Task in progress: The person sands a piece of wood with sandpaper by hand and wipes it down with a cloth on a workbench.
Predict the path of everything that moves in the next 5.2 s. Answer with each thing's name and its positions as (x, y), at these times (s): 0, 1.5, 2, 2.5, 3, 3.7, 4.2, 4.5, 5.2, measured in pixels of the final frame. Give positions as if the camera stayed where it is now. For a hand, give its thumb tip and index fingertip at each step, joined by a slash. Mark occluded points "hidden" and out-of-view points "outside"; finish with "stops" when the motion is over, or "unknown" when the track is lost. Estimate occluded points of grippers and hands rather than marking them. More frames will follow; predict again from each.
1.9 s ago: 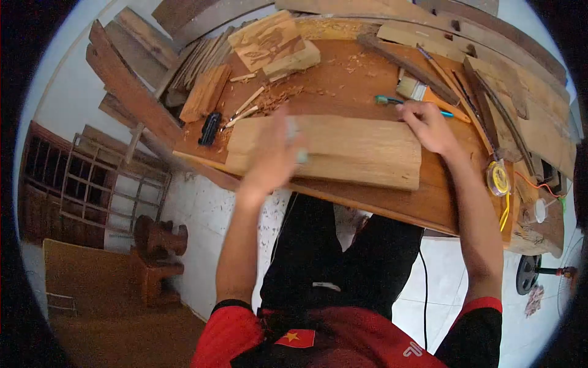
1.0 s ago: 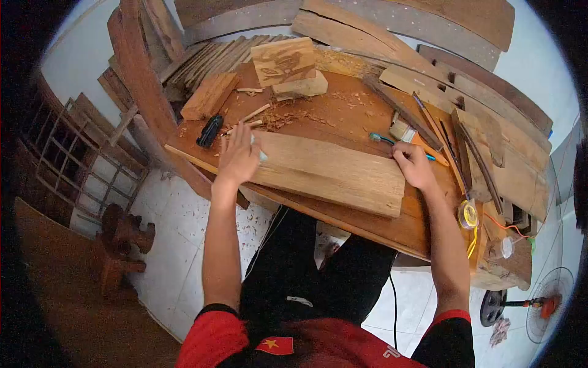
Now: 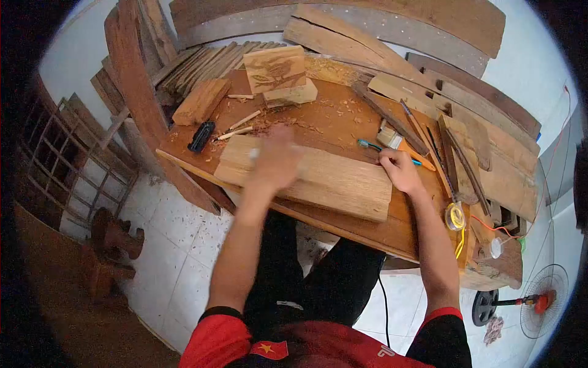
pale green cloth with pink bear print: (272, 155) (250, 151) (355, 189) (283, 156) (271, 168) (312, 185) (330, 169) (317, 184) (343, 189)
left hand: (296, 160)/(292, 136) (272, 141)/(251, 126) (386, 209)/(379, 172) (304, 150)/(291, 130) (289, 162)/(278, 139) (339, 186)/(324, 153) (366, 169)/(343, 141) (346, 182)/(327, 150) (375, 197)/(359, 161)

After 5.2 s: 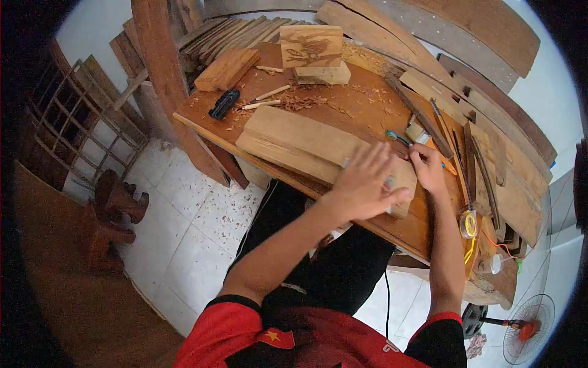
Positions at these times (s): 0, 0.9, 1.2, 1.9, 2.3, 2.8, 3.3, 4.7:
pale green cloth with pink bear print: (369, 178) (337, 166) (323, 137) (314, 132) (348, 169) (293, 124) (347, 169) (320, 139)
left hand: (401, 191)/(389, 152) (367, 175)/(356, 138) (363, 140)/(341, 110) (346, 130)/(326, 102) (376, 180)/(369, 143) (321, 119)/(303, 97) (366, 169)/(361, 138) (345, 133)/(331, 108)

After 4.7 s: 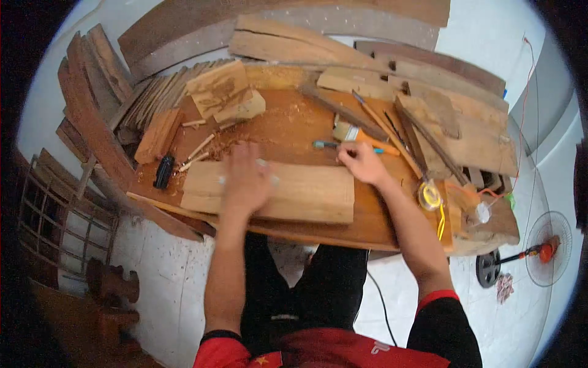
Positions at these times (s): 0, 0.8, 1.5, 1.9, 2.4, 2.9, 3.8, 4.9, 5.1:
pale green cloth with pink bear print: (250, 177) (207, 187) (188, 193) (237, 202) (185, 195) (196, 195) (193, 189) (200, 183) (292, 209)
left hand: (269, 163)/(251, 144) (224, 177)/(208, 160) (195, 202)/(191, 192) (269, 228)/(252, 205) (214, 198)/(198, 197) (219, 197)/(214, 199) (208, 200)/(205, 190) (216, 188)/(213, 183) (308, 226)/(304, 215)

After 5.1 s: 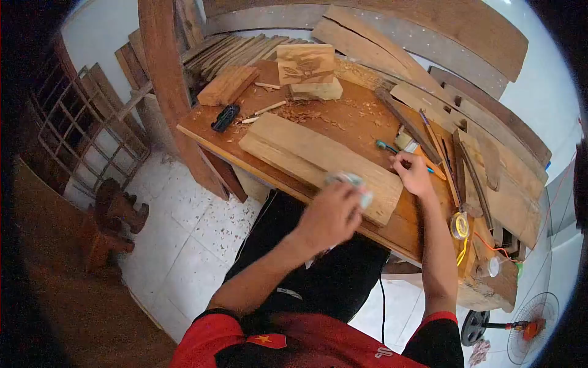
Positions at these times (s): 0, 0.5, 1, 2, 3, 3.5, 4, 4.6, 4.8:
pale green cloth with pink bear print: (349, 189) (252, 138) (360, 193) (370, 205) (291, 164) (322, 162) (280, 125) (272, 131) (283, 132)
left hand: (357, 209)/(358, 198) (264, 153)/(262, 145) (363, 212)/(362, 204) (375, 226)/(378, 212) (299, 168)/(296, 159) (334, 189)/(336, 168) (298, 138)/(291, 118) (293, 142)/(280, 121) (305, 153)/(294, 124)

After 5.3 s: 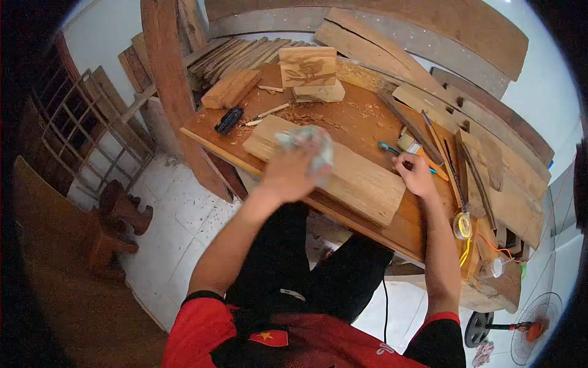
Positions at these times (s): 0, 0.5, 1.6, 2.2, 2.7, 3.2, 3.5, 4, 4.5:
pale green cloth with pink bear print: (308, 149) (356, 182) (301, 144) (348, 179) (301, 141) (316, 147) (341, 149) (281, 135) (353, 176)
left hand: (327, 169)/(318, 138) (379, 223)/(370, 177) (323, 159)/(310, 133) (367, 215)/(358, 173) (334, 161)/(310, 130) (341, 167)/(324, 137) (371, 175)/(353, 142) (308, 151)/(290, 127) (372, 215)/(361, 171)

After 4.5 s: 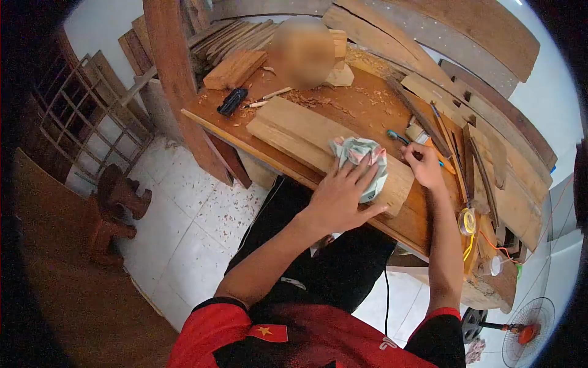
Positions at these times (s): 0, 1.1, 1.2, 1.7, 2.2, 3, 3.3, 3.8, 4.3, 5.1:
pale green cloth with pink bear print: (361, 164) (334, 148) (334, 148) (334, 148) (334, 148) (334, 148) (334, 148) (334, 148) (334, 148) (347, 156)
left hand: (380, 206)/(371, 159) (256, 205)/(366, 178) (234, 218)/(352, 187) (178, 83)/(222, 68) (212, 84)/(221, 86) (208, 88)/(214, 90) (187, 76)/(193, 77) (170, 50)/(178, 51) outside (362, 167)/(362, 138)

